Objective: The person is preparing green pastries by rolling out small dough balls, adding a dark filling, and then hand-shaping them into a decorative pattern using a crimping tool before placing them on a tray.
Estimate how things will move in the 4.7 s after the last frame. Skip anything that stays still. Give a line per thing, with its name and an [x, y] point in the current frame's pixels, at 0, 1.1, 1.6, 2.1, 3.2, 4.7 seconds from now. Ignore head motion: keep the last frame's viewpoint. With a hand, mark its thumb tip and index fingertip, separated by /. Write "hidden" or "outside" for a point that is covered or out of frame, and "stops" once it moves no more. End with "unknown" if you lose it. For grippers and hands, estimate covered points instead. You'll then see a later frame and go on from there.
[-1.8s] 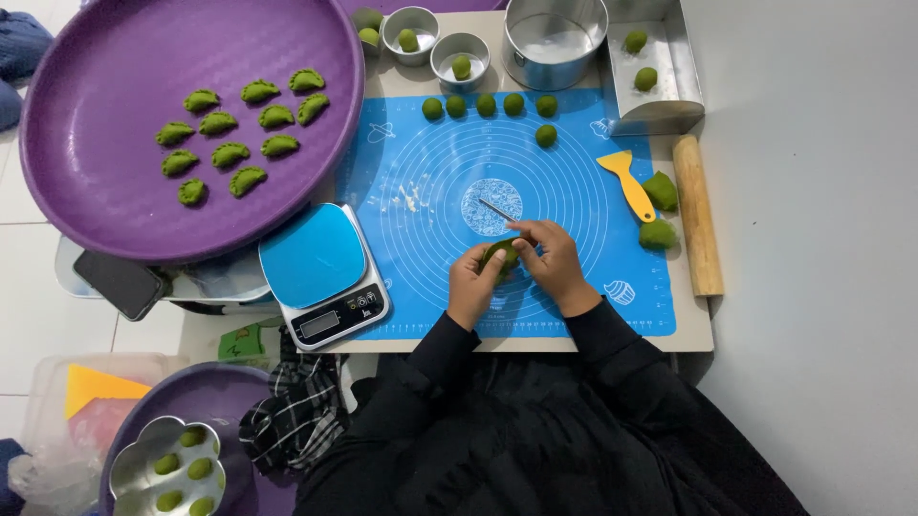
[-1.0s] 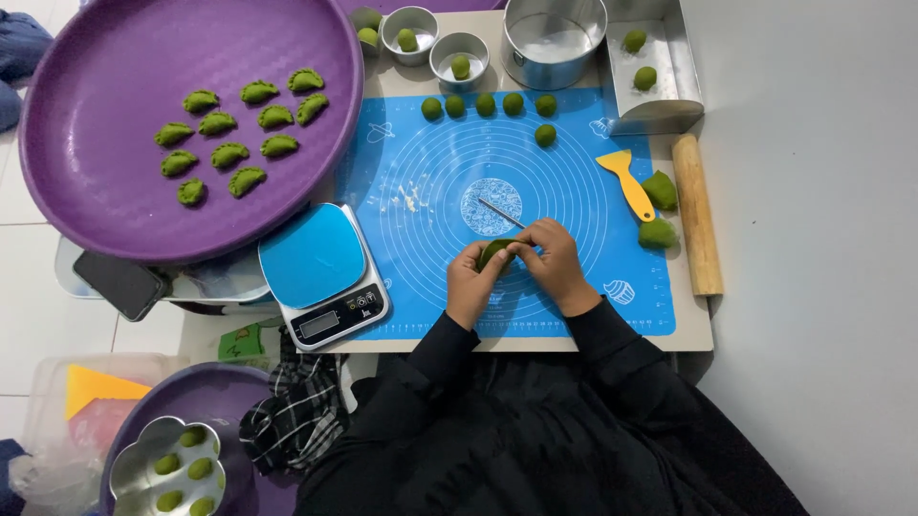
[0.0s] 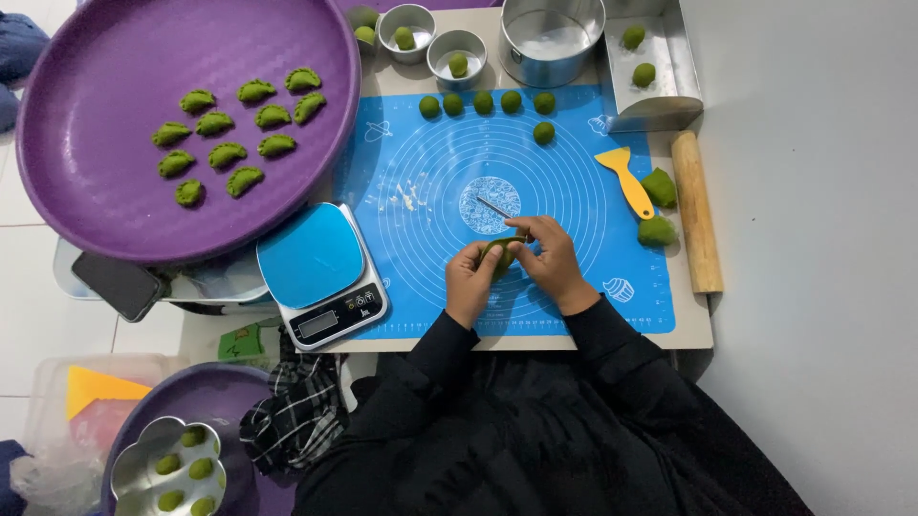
green folded dough pastry: [499, 254] [498, 259] [488, 237] [512, 274] [501, 285] [516, 268]
left hand: [495, 247]/[504, 252] [498, 250]/[504, 246] [492, 247]/[463, 221] [504, 256]/[484, 226] [466, 243]/[459, 223] [522, 276]/[496, 222]
right hand: [503, 244]/[503, 222] [501, 242]/[501, 242] [511, 238]/[514, 247] [502, 244]/[512, 250] [487, 267]/[489, 265] [507, 244]/[511, 248]

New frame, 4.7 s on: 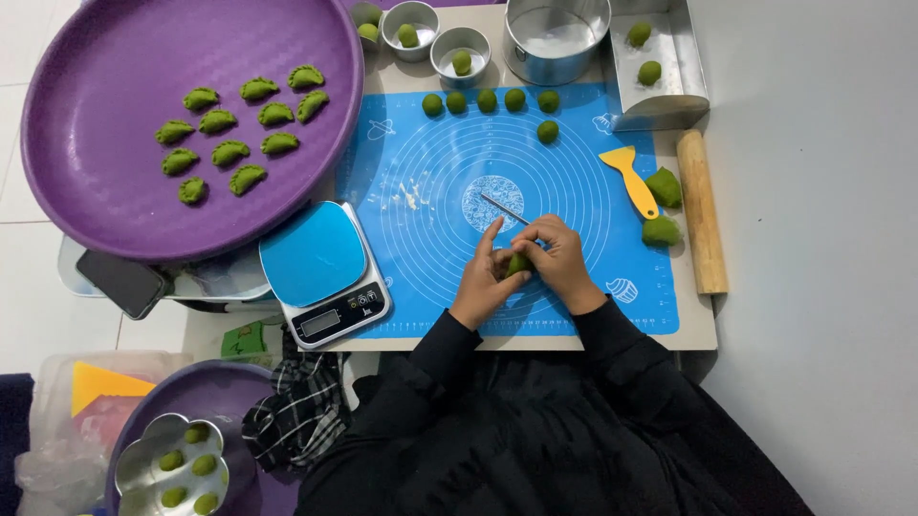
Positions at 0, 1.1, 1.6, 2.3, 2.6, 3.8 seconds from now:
left hand: [524, 273]/[498, 220] [525, 271]/[523, 250] stops
right hand: [509, 242]/[513, 245] [526, 228]/[520, 245] [506, 241]/[510, 238] [508, 245]/[510, 236] [510, 243]/[509, 243] [518, 231]/[517, 241]

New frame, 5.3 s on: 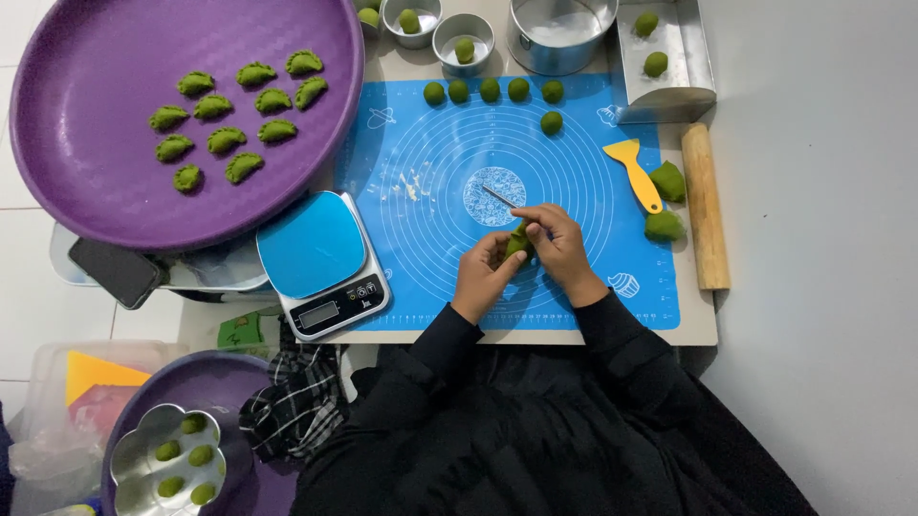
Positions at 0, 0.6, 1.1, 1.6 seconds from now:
right hand: [525, 226]/[511, 211] [525, 217]/[522, 222] [518, 224]/[516, 226] [516, 229]/[519, 235]

